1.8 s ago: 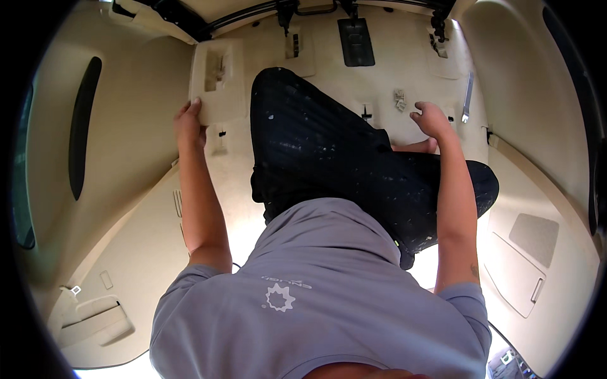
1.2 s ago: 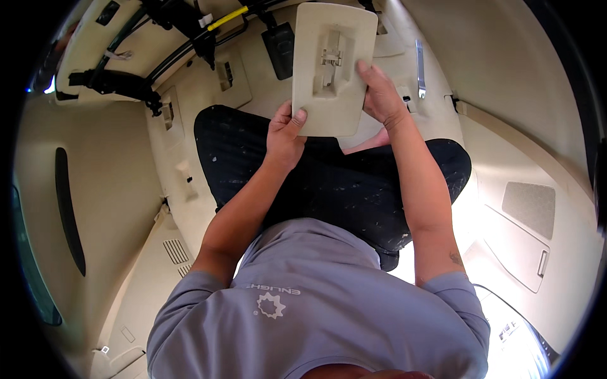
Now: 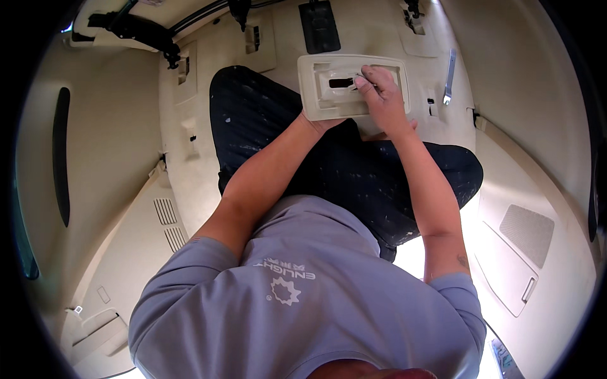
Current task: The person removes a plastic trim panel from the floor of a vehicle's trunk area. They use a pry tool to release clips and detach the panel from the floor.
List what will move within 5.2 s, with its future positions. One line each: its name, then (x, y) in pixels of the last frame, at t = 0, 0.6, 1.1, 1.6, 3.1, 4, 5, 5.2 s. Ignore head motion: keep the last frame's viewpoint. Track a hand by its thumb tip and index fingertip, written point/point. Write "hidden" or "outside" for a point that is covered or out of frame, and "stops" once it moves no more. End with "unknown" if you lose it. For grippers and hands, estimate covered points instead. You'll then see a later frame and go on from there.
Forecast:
beige plastic trim panel with slot: (351, 87) (357, 54) (326, 39) (324, 34) (320, 29) stops
small metal fasteners: (358, 81) (330, 77) hidden hidden (337, 49) hidden hidden hidden
left hand: (331, 72)/(351, 65) (331, 73)/(334, 78) (313, 49)/(309, 60) (313, 41)/(303, 48) (335, 26)/(353, 45) (341, 41)/(342, 33) (336, 56)/(340, 60) (339, 48)/(341, 47)
right hand: (361, 81)/(366, 68) (377, 76)/(378, 68) (343, 27)/(344, 29) (337, 21)/(345, 24) (336, 53)/(339, 53) (347, 51)/(348, 40) (333, 22)/(342, 27) (334, 21)/(346, 27)

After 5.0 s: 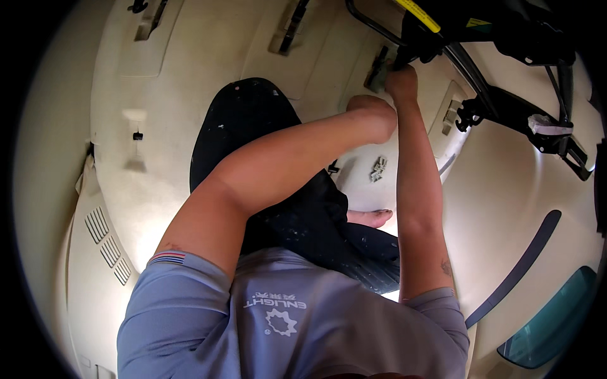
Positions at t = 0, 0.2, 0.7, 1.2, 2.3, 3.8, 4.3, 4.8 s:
left hand: (375, 127)/(373, 128) (381, 114)/(380, 107) (388, 94)/(383, 86) (387, 92)/(384, 83) (393, 88)/(387, 87) (394, 87)/(388, 79) (393, 81)/(391, 77) (387, 82)/(388, 75)
right hand: (389, 63)/(391, 72) (390, 63)/(394, 74) (400, 88)/(391, 91) (395, 98)/(387, 103) (390, 60)/(390, 72) (387, 72)/(394, 70) (388, 72)/(396, 73) (395, 69)/(406, 69)

